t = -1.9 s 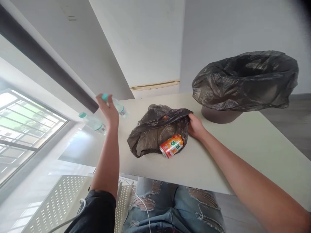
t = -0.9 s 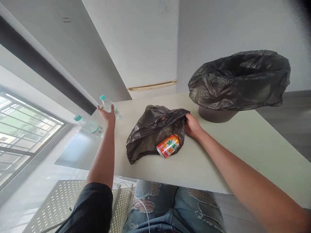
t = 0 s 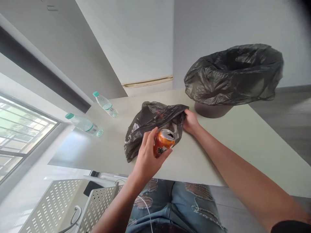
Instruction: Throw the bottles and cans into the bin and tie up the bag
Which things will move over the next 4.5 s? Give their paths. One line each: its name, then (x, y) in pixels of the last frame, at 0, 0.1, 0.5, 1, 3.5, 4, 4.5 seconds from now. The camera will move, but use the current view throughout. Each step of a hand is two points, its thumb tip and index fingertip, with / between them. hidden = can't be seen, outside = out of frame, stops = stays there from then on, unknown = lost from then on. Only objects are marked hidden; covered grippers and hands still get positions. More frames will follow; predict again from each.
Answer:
orange soda can: (164, 142) (145, 136) (116, 133) (119, 132) stops
orange soda can: hidden hidden (158, 112) (158, 112) (130, 106) stops
black plastic bag: (152, 123) (163, 124) (161, 128) (161, 125) (162, 135) stops
left hand: (167, 147)/(160, 128) (151, 140)/(142, 127) (121, 132)/(108, 129) (148, 147)/(140, 134) (131, 107)/(125, 99) (129, 107)/(126, 105) (126, 103)/(126, 101)
right hand: (180, 106)/(178, 108) (183, 105)/(180, 108) (188, 104)/(185, 108) (187, 104)/(182, 106) (186, 105)/(184, 110) unknown

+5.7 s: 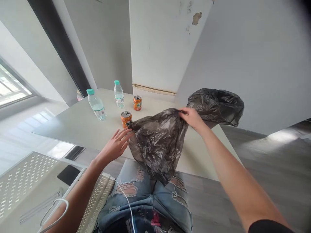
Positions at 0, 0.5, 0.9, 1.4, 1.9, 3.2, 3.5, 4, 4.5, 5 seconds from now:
black plastic bag: (158, 144) (181, 142) (171, 142) (179, 141) (173, 143) (180, 144) (182, 144) (168, 141) (164, 141) (163, 139)
left hand: (129, 142)/(135, 135) (175, 141)/(156, 115) (167, 127)/(174, 121) (140, 136)/(144, 133) (200, 151)/(198, 139) (152, 138)/(151, 130) (153, 139)/(151, 130) (152, 139)/(151, 130) (156, 134)/(157, 125) (162, 140)/(162, 131)
right hand: (174, 118)/(172, 119) (189, 111)/(188, 113) (192, 108)/(193, 111) (217, 139)/(219, 143) (202, 145)/(195, 136) (223, 145)/(223, 148) (221, 146)/(222, 147) (187, 134)/(188, 126) (171, 135)/(167, 128) (164, 140)/(164, 131)

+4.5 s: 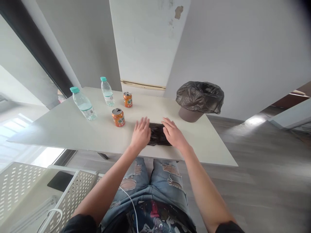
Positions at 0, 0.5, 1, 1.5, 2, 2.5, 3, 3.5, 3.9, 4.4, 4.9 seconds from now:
black plastic bag: (157, 134) (156, 132) (157, 135) (161, 140) (162, 136) (155, 136) (158, 137) (164, 143) (163, 133) stops
left hand: (149, 128)/(149, 119) (155, 133)/(155, 125) (155, 163)/(158, 146) (144, 138)/(148, 138) (162, 140)/(165, 129) (156, 144)/(156, 132) (155, 144)/(156, 134) (150, 154)/(162, 148) (154, 130)/(154, 127) (162, 140)/(163, 130) (162, 138)/(165, 128)
right hand: (163, 127)/(159, 121) (157, 132)/(157, 125) (165, 161)/(164, 142) (176, 144)/(172, 143) (173, 135)/(171, 130) (159, 140)/(156, 132) (167, 144)/(168, 136) (174, 159)/(163, 153) (168, 133)/(169, 132) (164, 136)/(163, 128) (163, 137)/(165, 127)

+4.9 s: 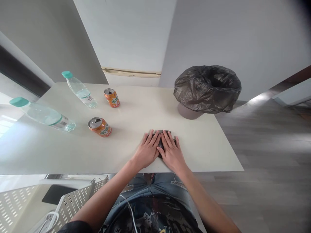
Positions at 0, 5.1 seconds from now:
black plastic bag: (161, 142) (216, 145)
right hand: (159, 147)/(161, 133) (207, 142)/(204, 135)

